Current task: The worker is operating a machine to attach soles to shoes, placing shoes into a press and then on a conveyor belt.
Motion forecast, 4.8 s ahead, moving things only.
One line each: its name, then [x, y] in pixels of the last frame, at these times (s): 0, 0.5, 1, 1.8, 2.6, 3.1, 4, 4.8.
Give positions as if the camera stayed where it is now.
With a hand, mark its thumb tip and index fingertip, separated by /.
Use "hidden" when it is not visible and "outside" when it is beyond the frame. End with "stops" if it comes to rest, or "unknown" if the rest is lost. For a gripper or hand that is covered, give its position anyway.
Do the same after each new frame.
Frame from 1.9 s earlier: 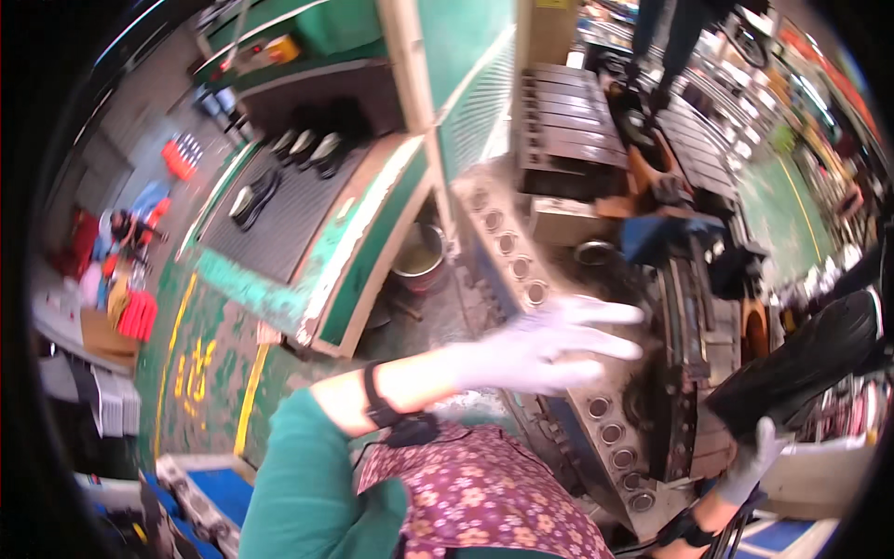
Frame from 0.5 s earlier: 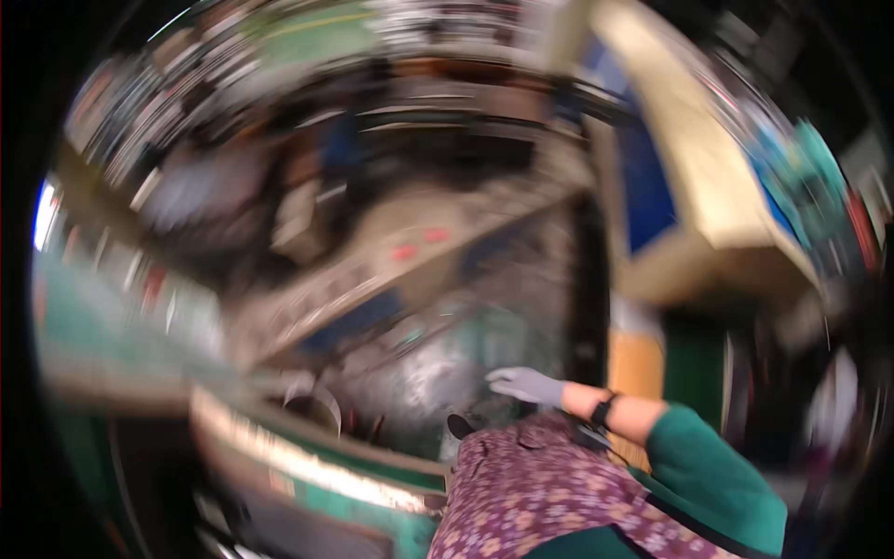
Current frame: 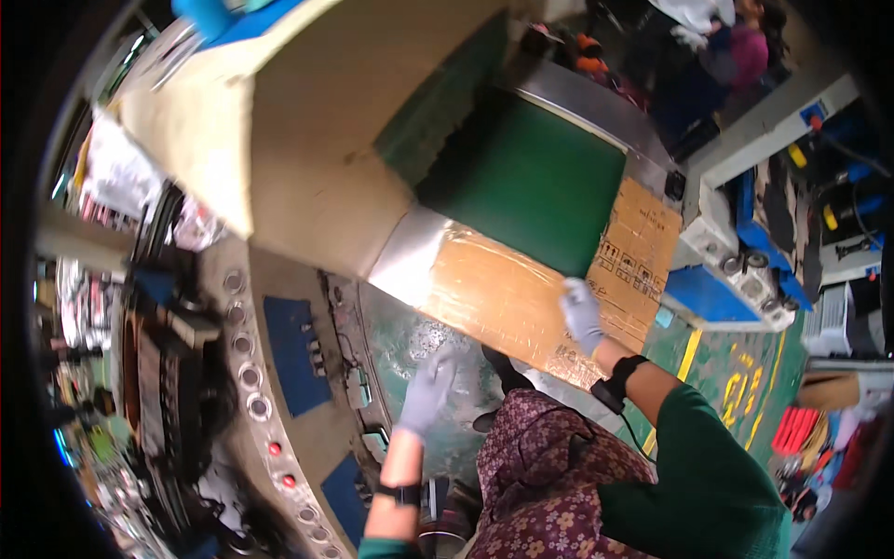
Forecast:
black shoe on a pale green last: hidden hidden hidden [553, 192] [272, 454] [110, 360] [126, 385] [142, 382]
left hand: [453, 364]/[451, 347] [392, 120]/[383, 114] [377, 121]/[367, 115] [535, 214]/[527, 214] [277, 522]/[226, 507] [380, 547]/[365, 548] [478, 491]/[477, 490] [463, 493]/[462, 491]
right hand: [565, 299]/[567, 286] [622, 276]/[635, 262] unknown

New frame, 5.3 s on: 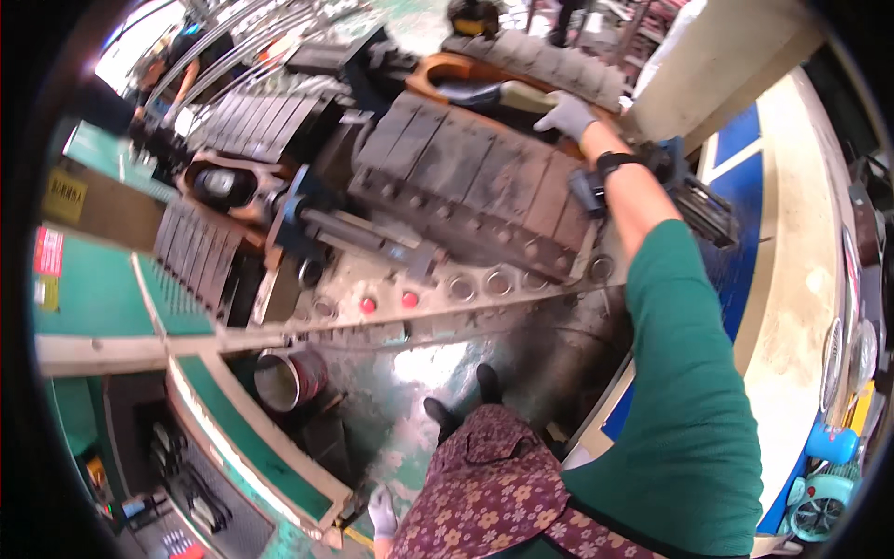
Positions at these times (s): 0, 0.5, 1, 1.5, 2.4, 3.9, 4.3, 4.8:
black shoe on a pale green last: [223, 184] [223, 184] [223, 184] [223, 184] [235, 176] [221, 508] [215, 486] hidden
left hand: [385, 489]/[385, 485] [293, 492]/[271, 495] [302, 496]/[273, 495] [276, 466]/[241, 469] [282, 477]/[250, 478] [224, 518]/[223, 501] [208, 486]/[204, 480] [393, 534]/[397, 524]
right hand: [537, 129]/[539, 101] [546, 345]/[539, 346] [528, 408]/[523, 411] [249, 324]/[247, 317] [234, 198]/[242, 175] [244, 537]/[220, 504] [294, 541]/[287, 525] [487, 537]/[492, 531]

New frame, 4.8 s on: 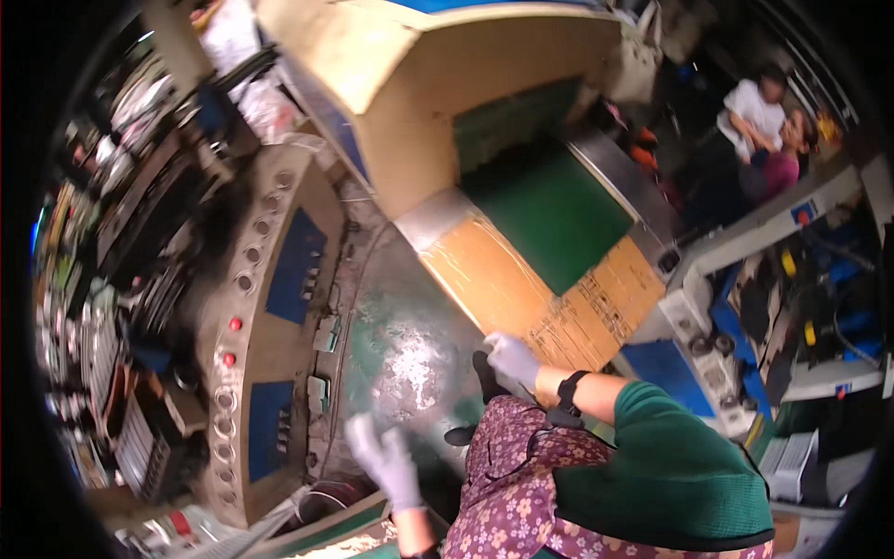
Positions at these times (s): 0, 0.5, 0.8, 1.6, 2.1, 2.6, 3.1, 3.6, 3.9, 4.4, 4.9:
black shoe on a pale green last: hidden hidden hidden hidden [567, 198] [362, 338] [109, 415] [110, 401] [110, 406] [117, 407] [120, 411]
left hand: [395, 442]/[375, 427] [524, 204]/[529, 201] [475, 105]/[468, 111] [483, 129]/[480, 136] [530, 242]/[521, 228] [340, 363]/[340, 327] [318, 553]/outside [332, 554]/outside [338, 557]/outside [331, 556]/outside [328, 556]/outside
right hand: [497, 354]/[493, 347] [604, 305]/[614, 295] [608, 310]/[617, 298] [612, 311]/[619, 300] [622, 257]/[594, 265] [441, 326]/[416, 311] [125, 376]/[119, 363] [114, 389]/[112, 379] [113, 396]/[111, 388] [126, 402]/[118, 393] [137, 399]/[125, 388]

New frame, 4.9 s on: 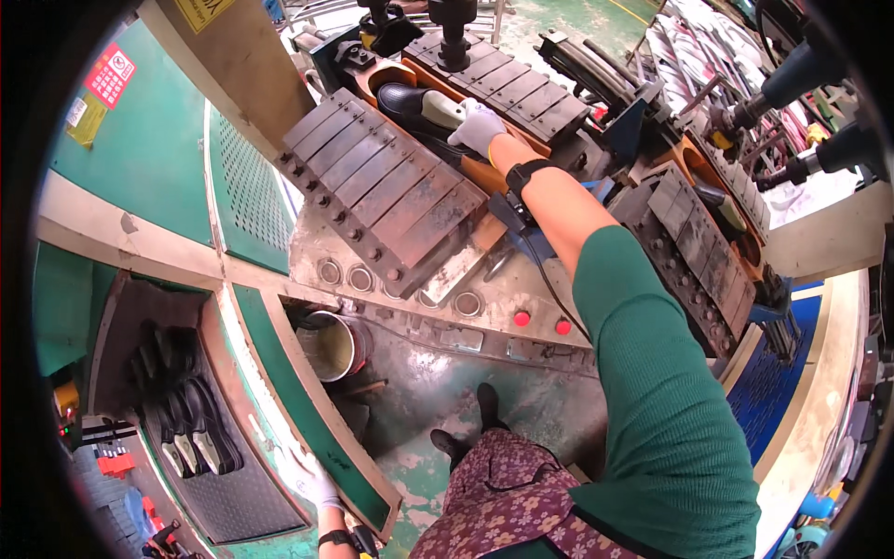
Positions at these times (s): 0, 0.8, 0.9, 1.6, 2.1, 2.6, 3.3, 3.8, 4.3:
black shoe on a pale green last: [719, 207] [719, 207] [719, 207] [719, 207] [719, 207] [701, 190] [787, 208] [364, 460] [218, 506]
black shoe on a pale green last: [426, 113] hidden hidden [434, 76] [434, 76] [434, 76] [434, 76] hidden hidden
left hand: [307, 456]/[286, 446] [318, 449]/[295, 434] [318, 448]/[289, 436] [310, 447]/[278, 438] [297, 439]/[268, 428] [430, 473]/[415, 460] [526, 461]/[515, 430] [388, 523]/[339, 457] [204, 502]/[209, 496]
right hand: [449, 143]/[460, 110] [521, 440]/[521, 455] [545, 457]/[541, 471] [603, 434]/[597, 433] [740, 254]/[751, 241] [703, 213]/[702, 196] [786, 237]/[787, 206] [408, 502]/[401, 448] [348, 547]/[340, 523]

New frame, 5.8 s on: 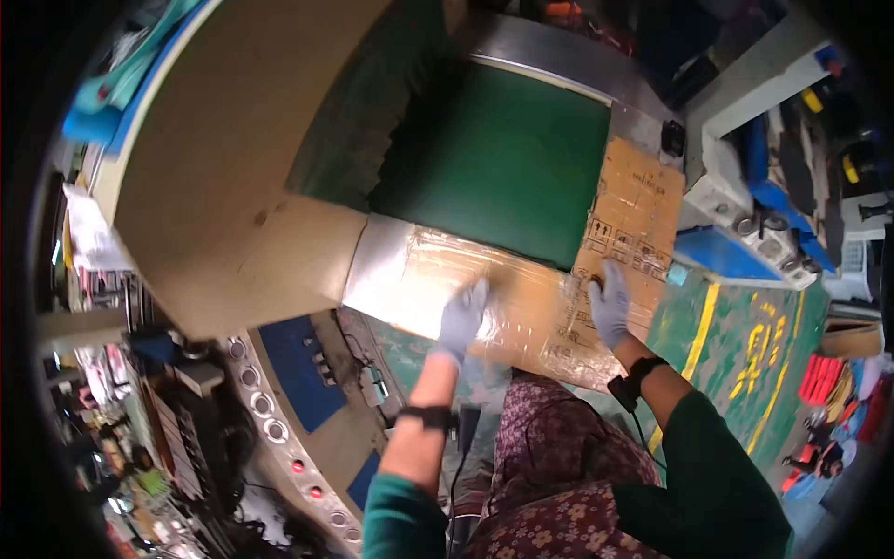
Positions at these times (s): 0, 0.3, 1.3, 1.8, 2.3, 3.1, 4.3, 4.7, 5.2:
black shoe on a pale green last: hidden hidden hidden [461, 130] [393, 404] [166, 439] [175, 409] [179, 413] [171, 401]
left hand: [483, 289]/[480, 294] [400, 122]/[391, 113] [373, 144]/[366, 137] [452, 153]/[458, 147] [380, 461]/[352, 422] [184, 514]/[181, 511] [465, 476]/[471, 469] [459, 497]/[459, 491] outside
right hand: [594, 281]/[604, 261] [614, 290]/[629, 269] [620, 299]/[634, 279] [623, 284]/[633, 264] [509, 343]/[480, 344] [162, 412]/[153, 397] [176, 394]/[167, 386] [178, 391]/[168, 385] [258, 416]/[271, 414]

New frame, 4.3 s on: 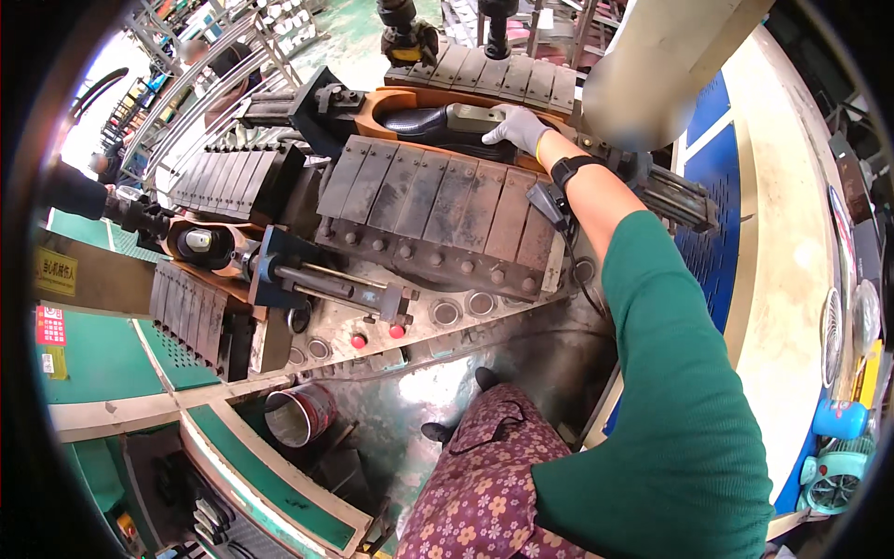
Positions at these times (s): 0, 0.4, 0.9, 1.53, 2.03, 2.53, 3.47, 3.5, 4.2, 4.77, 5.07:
black shoe on a pale green last: [205, 245] [205, 245] [205, 245] [205, 245] [205, 245] [212, 239] [192, 263] [193, 256] [237, 533] [263, 549] [262, 546]
black shoe on a pale green last: [447, 123] [439, 128] [460, 117] [487, 105] [487, 105] hidden hidden hidden hidden hidden hidden
left hand: [403, 503]/[405, 499] [387, 508]/[388, 501] [315, 535]/[296, 538] [324, 534]/[300, 534] [295, 508]/[270, 513] [300, 508]/[270, 514] [297, 508]/[285, 517] [297, 509]/[298, 520] [236, 542]/[235, 520] [242, 545]/[244, 541] [271, 557]/[251, 550]
right hand: [478, 144]/[482, 112] [481, 145]/[484, 115] [491, 383]/[490, 392] [497, 428]/[497, 432] [215, 274]/[213, 255] [222, 251]/[228, 225] [194, 253]/[195, 246] [195, 250]/[194, 241] [255, 547]/[238, 522] [322, 546]/[319, 521] [369, 535]/[373, 516]

